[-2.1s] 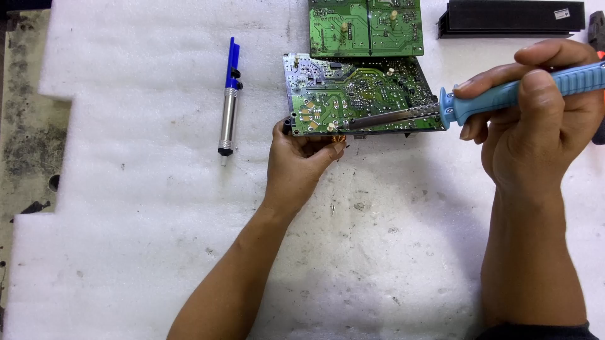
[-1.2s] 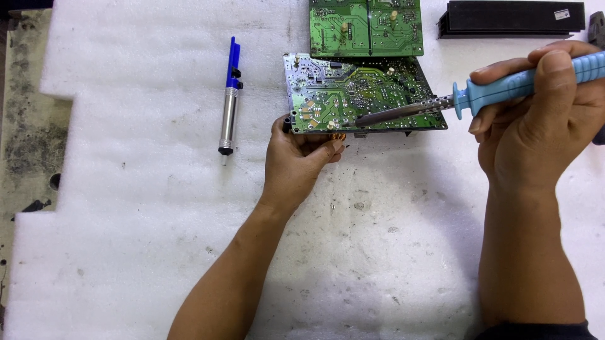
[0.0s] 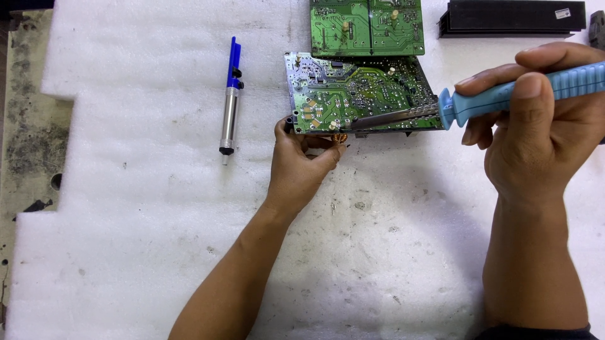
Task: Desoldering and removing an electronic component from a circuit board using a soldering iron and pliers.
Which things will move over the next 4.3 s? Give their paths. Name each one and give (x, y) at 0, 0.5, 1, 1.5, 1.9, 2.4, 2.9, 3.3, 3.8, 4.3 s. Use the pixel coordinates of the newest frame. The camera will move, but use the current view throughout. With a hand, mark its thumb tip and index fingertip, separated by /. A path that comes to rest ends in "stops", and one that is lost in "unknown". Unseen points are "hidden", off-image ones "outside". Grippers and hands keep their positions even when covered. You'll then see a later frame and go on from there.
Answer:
right hand: (538, 76)/(530, 65) (527, 84)/(525, 61) (516, 88)/(515, 62) (527, 69)/(513, 53) (522, 73)/(513, 55) (518, 77)/(511, 56) (513, 80)/(507, 58) (514, 74)/(506, 58) (514, 78)/(506, 57) (509, 82)/(504, 59)

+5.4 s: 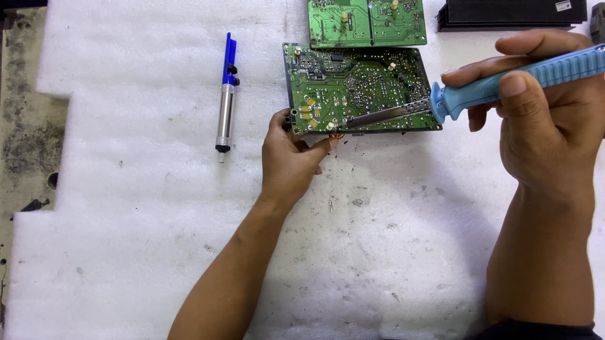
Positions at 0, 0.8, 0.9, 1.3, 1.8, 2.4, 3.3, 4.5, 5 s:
blue soldering iron: (468, 95) (464, 98) (463, 100) (468, 99) (569, 28) (529, 33) (514, 41) (509, 43) (509, 43)
small copper coil inductor: (336, 138) (336, 140) (336, 140) (333, 142) (294, 162) (326, 134) (325, 122) (326, 114) (322, 114)
left hand: (339, 140)/(301, 111) (336, 146)/(308, 116) (336, 147)/(309, 117) (333, 148)/(303, 115) (293, 171)/(290, 134) (322, 144)/(310, 111) (325, 132)/(318, 117) (321, 125)/(321, 108) (324, 127)/(316, 110)
right hand: (514, 78)/(507, 52) (505, 81)/(502, 54) (502, 84)/(499, 55) (512, 81)/(506, 53) outside/(600, 19) (560, 50)/(543, 50) (549, 77)/(505, 57) (598, 70)/outside unknown

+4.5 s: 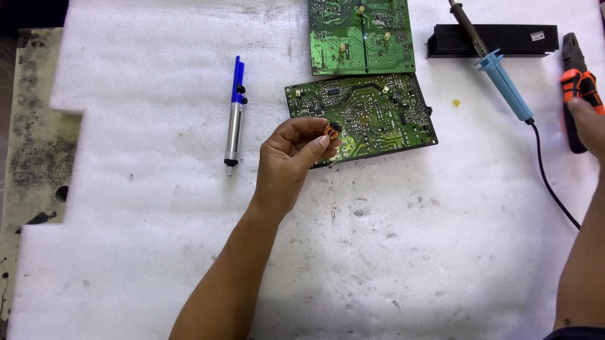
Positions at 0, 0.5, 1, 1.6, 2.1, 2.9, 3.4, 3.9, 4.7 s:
small copper coil inductor: (332, 130) (329, 129) (324, 124) (321, 125) (327, 135) (332, 152) (341, 151) (311, 122) (314, 123)
orange and black pliers: (577, 77) hidden hidden (372, 183) (372, 181) (370, 203) (376, 206) (376, 181) (366, 171)
left hand: (327, 140)/(327, 125) (330, 142)/(323, 126) (315, 130)/(317, 116) (310, 131)/(315, 118) (321, 140)/(325, 124) (331, 153)/(331, 143) (337, 153)/(338, 140) (306, 129)/(307, 113) (312, 130)/(309, 117)

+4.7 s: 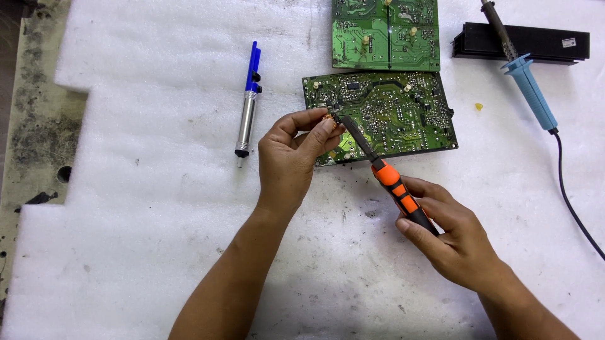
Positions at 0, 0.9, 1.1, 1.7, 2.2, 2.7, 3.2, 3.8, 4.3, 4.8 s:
small copper coil inductor: (332, 119) (334, 120) (332, 120) (325, 119) (318, 107) (340, 119) (342, 122) (340, 125) stops
orange and black pliers: (384, 172) (383, 175) (381, 175) (373, 172) (409, 176) (389, 183) (386, 180) stops
left hand: (331, 126)/(327, 111) (334, 132)/(331, 109) (332, 127)/(329, 111) (324, 124)/(318, 113) (312, 117)/(310, 101) (333, 131)/(333, 109) (336, 132)/(335, 110) (338, 133)/(335, 114) stops
right hand: (402, 223)/(407, 228) (382, 222)/(391, 171) (379, 218)/(391, 169) (377, 203)/(400, 163) (404, 211)/(412, 203) (410, 223)/(393, 210) (408, 221)/(389, 214) (393, 226)/(387, 224) (382, 229)/(387, 225) (391, 225)/(375, 210)

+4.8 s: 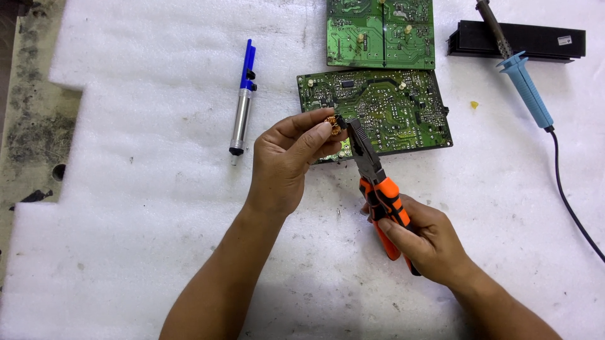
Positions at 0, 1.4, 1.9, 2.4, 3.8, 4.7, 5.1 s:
small copper coil inductor: (336, 124) (327, 138) (325, 149) (333, 145) (351, 152) (348, 147) (334, 134)
orange and black pliers: (377, 181) (369, 206) (366, 210) (372, 206) (389, 218) (394, 208) (392, 203)
left hand: (327, 130)/(330, 112) (316, 140)/(329, 122) (314, 149)/(331, 134) (334, 171)/(342, 128) (350, 166)/(362, 136) (342, 151)/(355, 131) (335, 139)/(344, 122)
right hand: (384, 222)/(369, 208) (392, 234)/(367, 220) (391, 237)/(366, 217) (379, 278)/(372, 210) (392, 251)/(374, 203) (406, 246)/(376, 196) (405, 232)/(396, 205)

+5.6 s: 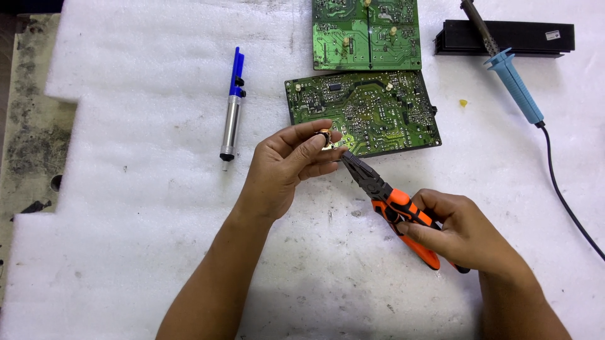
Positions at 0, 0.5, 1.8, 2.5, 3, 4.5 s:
small copper coil inductor: (323, 138) (331, 140) (341, 149) (340, 165) (335, 146) (339, 156)
orange and black pliers: (385, 196) (387, 199) (386, 207) (386, 230) (405, 206) (378, 215)
left hand: (324, 141)/(331, 124) (337, 155)/(335, 127) (343, 162)/(342, 138) (342, 178)/(349, 153) (339, 165)/(341, 134) (339, 161)/(347, 143)
right hand: (401, 228)/(414, 231) (409, 227)/(407, 231) (406, 230)/(378, 223) (407, 250)/(383, 256) (426, 227)/(406, 236) (398, 236)/(369, 224)

